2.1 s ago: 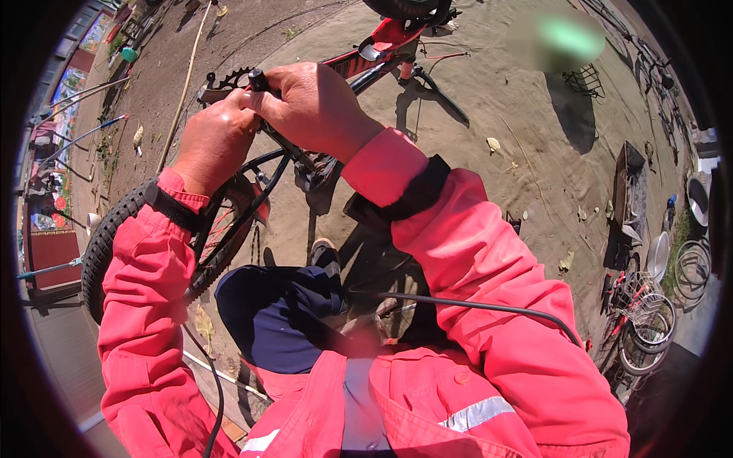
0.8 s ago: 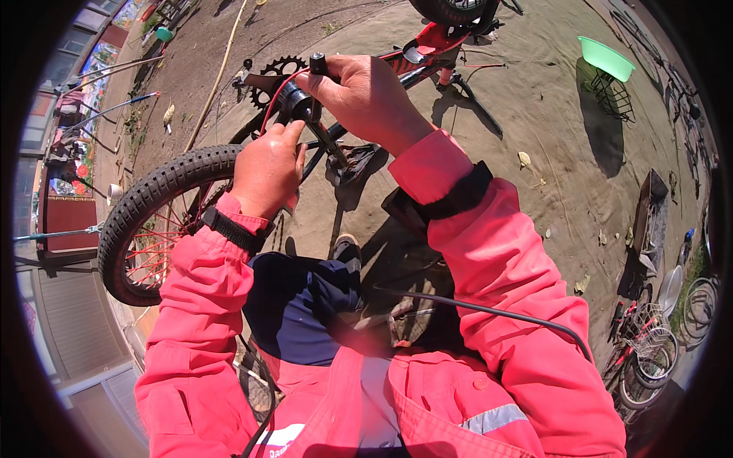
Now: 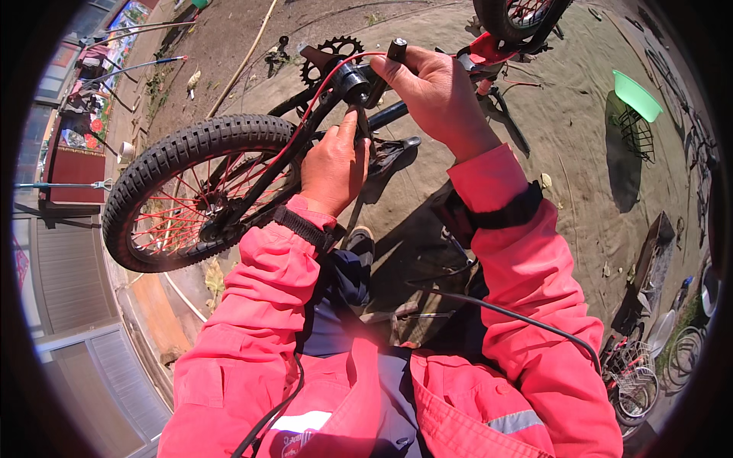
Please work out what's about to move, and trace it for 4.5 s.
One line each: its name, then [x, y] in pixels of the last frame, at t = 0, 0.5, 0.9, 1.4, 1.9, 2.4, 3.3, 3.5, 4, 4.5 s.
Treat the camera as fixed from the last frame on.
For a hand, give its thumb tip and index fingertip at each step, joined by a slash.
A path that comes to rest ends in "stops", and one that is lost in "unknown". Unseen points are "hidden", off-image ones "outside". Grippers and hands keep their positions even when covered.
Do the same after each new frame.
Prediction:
left hand: [366, 143]/[355, 110] [380, 147]/[360, 108] [392, 142]/[374, 105] [347, 129]/[353, 100] [342, 132]/[347, 105] [358, 148]/[353, 114] [385, 145]/[369, 109] [388, 141]/[377, 105] [336, 124]/[348, 95] [331, 119]/[347, 99]

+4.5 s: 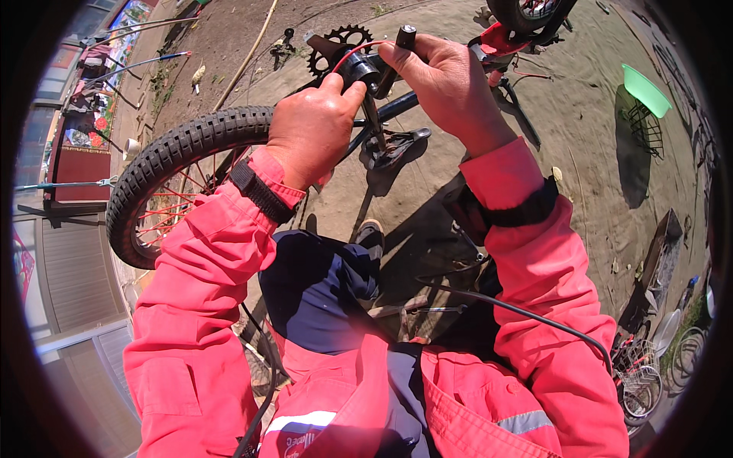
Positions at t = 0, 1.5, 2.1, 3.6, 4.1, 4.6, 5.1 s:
left hand: [340, 110]/[356, 89] [382, 146]/[386, 119] [341, 106]/[358, 86] [350, 113]/[361, 92] [344, 104]/[353, 91] [364, 125]/[359, 93] [368, 122]/[367, 126]

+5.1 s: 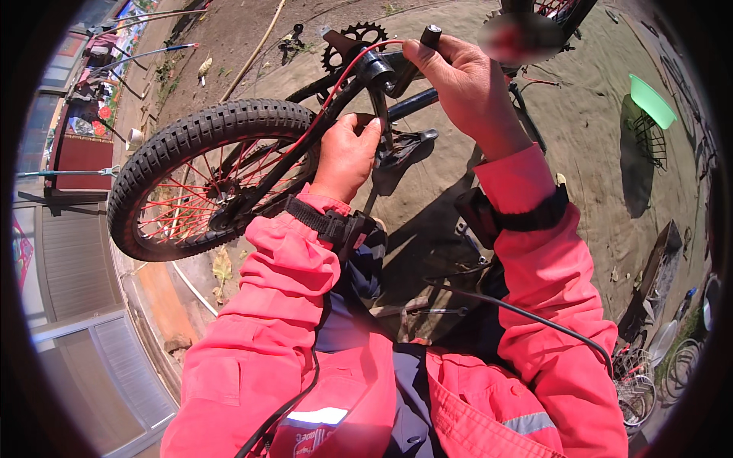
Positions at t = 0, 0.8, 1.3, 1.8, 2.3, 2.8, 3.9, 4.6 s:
black bicycle crank with chainring: [409, 71] [407, 75] [400, 75] [399, 76] [402, 74] [403, 74] [407, 73] [428, 66]
left hand: [379, 121]/[377, 125] [389, 131]/[395, 138] [390, 132]/[393, 139] [393, 132]/[398, 139] [390, 131]/[378, 100] [387, 131]/[374, 96] [396, 135]/[385, 117] [411, 140]/[405, 129]
right hand: [407, 43]/[405, 52] [400, 49]/[401, 53] [390, 50]/[399, 56] [388, 53]/[397, 56] [392, 49]/[400, 54] [393, 51]/[398, 54] [405, 46]/[408, 52] [513, 58]/[451, 73]

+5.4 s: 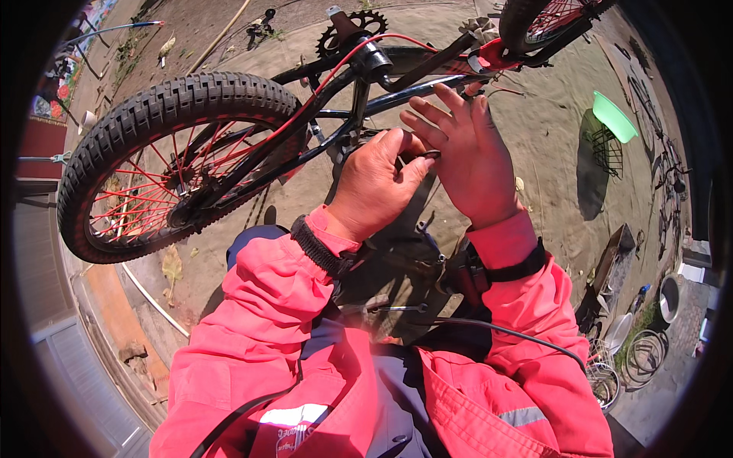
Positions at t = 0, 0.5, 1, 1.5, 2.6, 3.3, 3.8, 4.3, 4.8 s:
black bicycle crank with chainring: [428, 65] [420, 66] [365, 78] [364, 91] [373, 112] [388, 103] stops
dark metal ring washer: [426, 155] [396, 134] [356, 120] [273, 122] [281, 121] [342, 117] [365, 118] [387, 134] [388, 144]
left hand: [426, 164]/[417, 152] [401, 141]/[391, 144] [355, 123]/[350, 126] [273, 127]/[270, 124] [283, 127]/[274, 121] [342, 118]/[347, 114] [355, 122]/[369, 117] [378, 135]/[385, 130] [386, 143]/[388, 138]
right hand: [484, 95]/[434, 87] [461, 57]/[451, 36] [389, 92]/[381, 71] [396, 78]/[382, 105] [358, 117]/[360, 123] [381, 118]/[387, 114] [404, 115]/[408, 104] [393, 137]/[391, 128] [394, 142]/[392, 137]

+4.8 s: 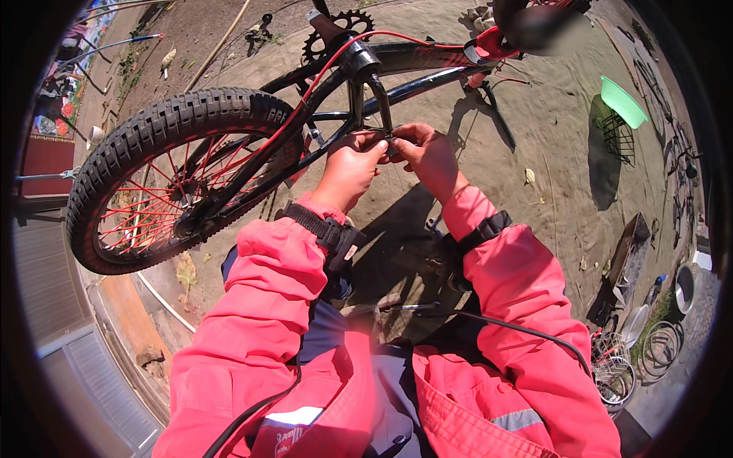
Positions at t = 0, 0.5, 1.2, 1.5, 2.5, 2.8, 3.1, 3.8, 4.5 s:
dark metal ring washer: [388, 143] [388, 139] [391, 136] [394, 134] [391, 133] [390, 133] [387, 128] [385, 106] [379, 90]
left hand: [385, 142]/[388, 136] [387, 145]/[384, 139] [387, 138]/[382, 131] [386, 134]/[389, 130] [385, 139]/[386, 126] [387, 141]/[387, 131] [387, 129]/[385, 125] [375, 114]/[377, 103] [373, 97]/[376, 95]
right hand: [394, 140]/[392, 135] [394, 141]/[392, 136] [396, 134]/[393, 127] [397, 133]/[396, 124] [398, 132]/[393, 121] [397, 134]/[391, 121] [393, 130]/[389, 118] [394, 109]/[389, 94] [392, 91]/[385, 81]

